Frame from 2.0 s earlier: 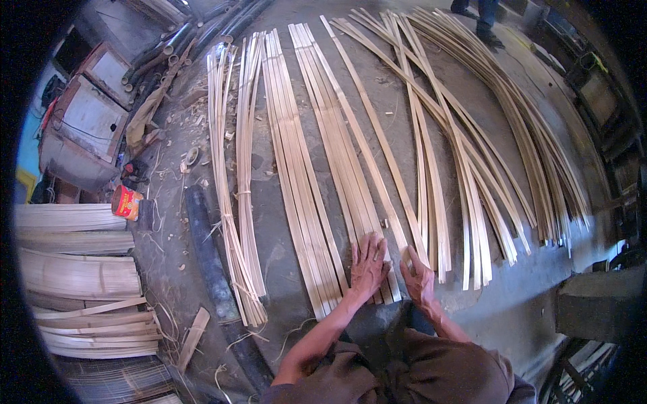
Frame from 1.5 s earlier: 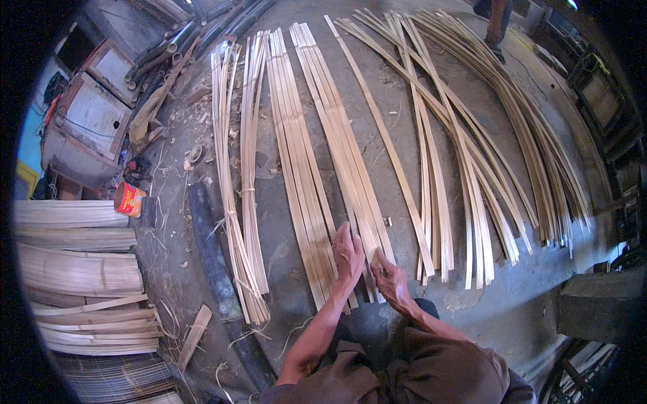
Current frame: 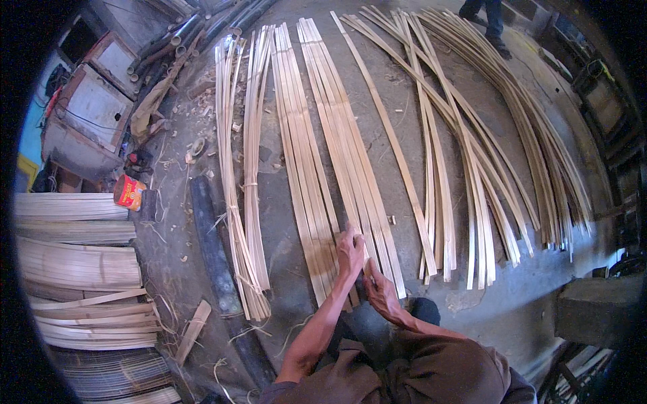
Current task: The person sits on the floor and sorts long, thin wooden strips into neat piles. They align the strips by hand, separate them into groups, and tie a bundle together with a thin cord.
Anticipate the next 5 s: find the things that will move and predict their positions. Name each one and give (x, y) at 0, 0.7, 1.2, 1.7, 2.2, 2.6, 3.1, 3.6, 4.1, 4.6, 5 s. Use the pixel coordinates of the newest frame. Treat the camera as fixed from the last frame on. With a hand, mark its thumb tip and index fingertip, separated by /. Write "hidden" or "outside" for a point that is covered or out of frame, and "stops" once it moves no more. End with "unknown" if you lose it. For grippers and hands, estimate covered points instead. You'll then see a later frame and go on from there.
long pale bamboo strip: (333, 151) (337, 157) (335, 168) (335, 154) (374, 149) (375, 148) (308, 152) (280, 162) (281, 166) (278, 161) (278, 161)
left hand: (360, 237)/(348, 222) (360, 238)/(348, 224) (357, 245)/(342, 227) (361, 237)/(351, 226) (393, 240)/(385, 221) (391, 250)/(383, 231) (317, 239)/(306, 230) (307, 247)/(296, 237) (304, 252)/(294, 241) (318, 255)/(302, 240) (390, 257)/(384, 232)
right hand: (367, 279)/(371, 259) (367, 285)/(373, 260) (364, 293)/(361, 280) (368, 286)/(376, 259) (408, 264)/(415, 244) (405, 269)/(414, 251) (353, 269)/(358, 251) (320, 304)/(318, 279) (345, 291)/(340, 280) (424, 240)/(433, 223) (422, 238)/(429, 226)

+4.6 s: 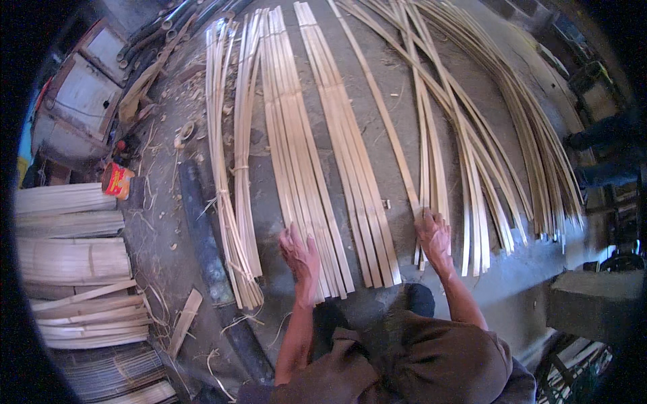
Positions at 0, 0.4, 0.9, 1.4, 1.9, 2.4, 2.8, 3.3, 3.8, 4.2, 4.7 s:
long tan bamboo strip: (390, 126) (390, 121) (370, 130) (369, 134) (366, 131) stops
long pale bamboo strip: (313, 148) (313, 148) (313, 148) (313, 148) (313, 148) (313, 143) (320, 138) (374, 128) (378, 135) stops
left hand: (311, 239)/(294, 224) (385, 242)/(378, 216) (386, 244)/(380, 218) (383, 243)/(381, 218) (383, 243)/(384, 219) (328, 237)/(313, 223) (341, 233)/(327, 219) (394, 245)/(391, 219) stops
right hand: (419, 225)/(428, 209) (417, 223)/(424, 212) (397, 240)/(403, 224) (395, 246)/(399, 228) (393, 249)/(397, 229) (342, 268)/(341, 255) (359, 254)/(358, 255) (407, 240)/(411, 227) (409, 247)/(413, 232) (406, 253)/(408, 239) (403, 253)/(406, 239)

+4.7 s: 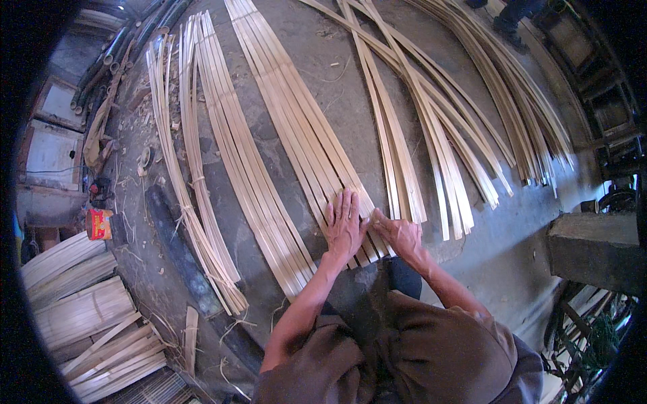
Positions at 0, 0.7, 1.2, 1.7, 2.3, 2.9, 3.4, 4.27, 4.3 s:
long pale bamboo strip: (253, 140) (253, 140) (255, 140) (307, 107) (326, 110) (325, 102) (326, 106) stops
left hand: (366, 220)/(354, 194) (340, 217)/(325, 198) (280, 240)/(260, 230) (281, 241)/(261, 231) (279, 241)/(260, 232) (279, 242)/(260, 231) (262, 233)/(252, 225) (258, 226)/(252, 224) (258, 226)/(251, 224)
right hand: (376, 227)/(377, 212) (370, 222)/(372, 207) (311, 257)/(316, 249) (363, 216)/(364, 209) (387, 208)/(388, 196) (384, 212)/(387, 199) (389, 212)/(389, 200) (385, 217)/(388, 200) (384, 217)/(387, 200)

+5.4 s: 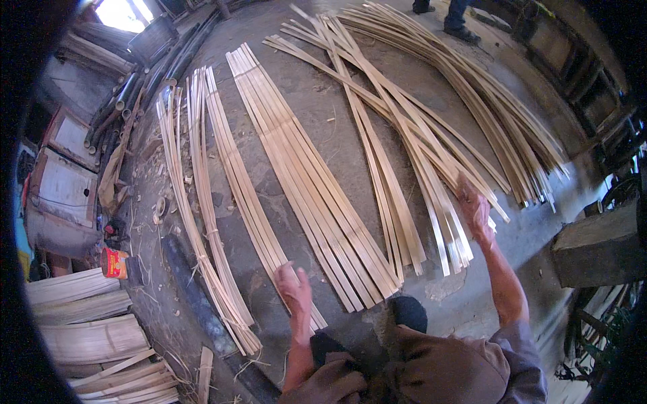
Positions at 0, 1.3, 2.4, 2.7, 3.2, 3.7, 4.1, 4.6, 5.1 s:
long pale bamboo strip: (238, 197) (247, 192) (375, 148) hidden hidden hidden hidden hidden hidden
long pale bamboo strip: (244, 195) hidden (245, 201) (234, 209) (355, 131) (402, 122) hidden hidden hidden
long pale bamboo strip: (249, 193) (249, 193) (249, 193) (249, 193) (249, 193) (250, 201) (239, 202) (328, 147) (398, 138)
left hand: (300, 271)/(292, 263) (289, 258)/(287, 258) (271, 260)/(267, 262) (255, 262)/(258, 263) (343, 237)/(329, 225) (274, 254)/(266, 256) (259, 254)/(260, 257) (326, 236)/(317, 225) (290, 257)/(275, 252)
right hand: (459, 190)/(462, 178) (377, 267)/(374, 251) (388, 222)/(391, 205) (385, 224)/(388, 205) (404, 233)/(408, 212) (469, 200)/(466, 185) (453, 211)/(456, 195) (376, 261)/(379, 238) (423, 236)/(426, 217)

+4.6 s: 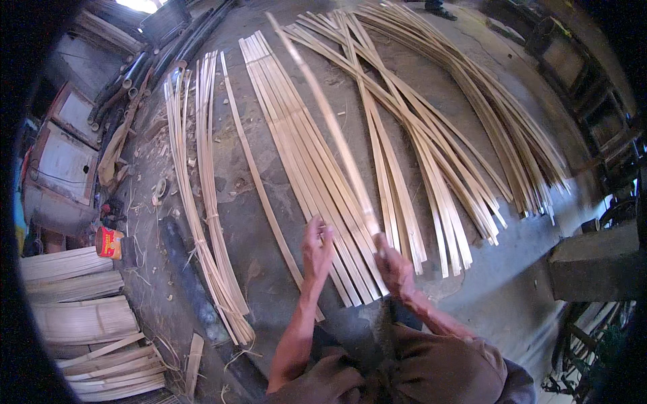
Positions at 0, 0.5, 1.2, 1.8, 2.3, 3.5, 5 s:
long pale bamboo strip: (332, 156) (332, 156) (332, 156) (332, 156) (332, 156) (332, 156) (348, 148)
long pale bamboo strip: (339, 139) (408, 137) (401, 149) hidden hidden hidden hidden
long tan bamboo strip: (259, 185) (260, 184) (299, 152) (318, 156) (308, 155) (436, 115) hidden
left hand: (329, 229)/(320, 217) (289, 248)/(275, 242) (334, 224)/(333, 224) (339, 235)/(339, 237) (332, 238)/(332, 236) (341, 262)/(334, 242) (347, 264)/(337, 242)
right hand: (377, 258)/(383, 235) (425, 236)/(430, 218) (391, 249)/(397, 228) (432, 232)/(435, 214) (455, 219)/(457, 209) (481, 176)/(483, 168) (384, 222)/(386, 216)

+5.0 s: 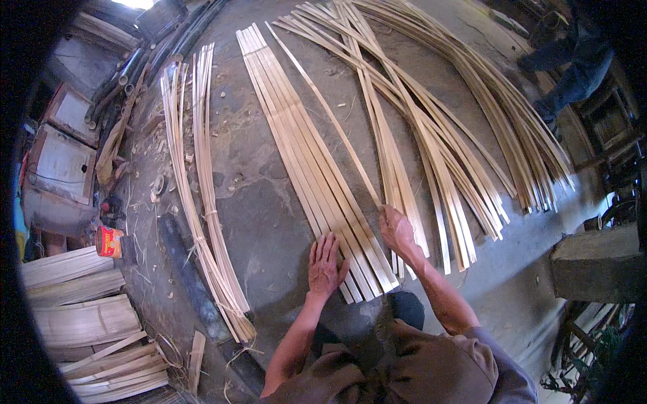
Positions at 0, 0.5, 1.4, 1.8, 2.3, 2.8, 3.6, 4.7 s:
long pale bamboo strip: (325, 154) (325, 154) (325, 154) (323, 157) (352, 115) (414, 109) hidden hidden
long pale bamboo strip: (346, 141) (339, 148) (383, 140) hidden hidden hidden hidden hidden
right hand: (384, 217)/(386, 211) (380, 219)/(378, 219) (391, 179)/(391, 170) (360, 222)/(361, 213) (397, 195)/(402, 190) (465, 172)/(466, 162) (365, 229)/(366, 229) (399, 220)/(395, 210)

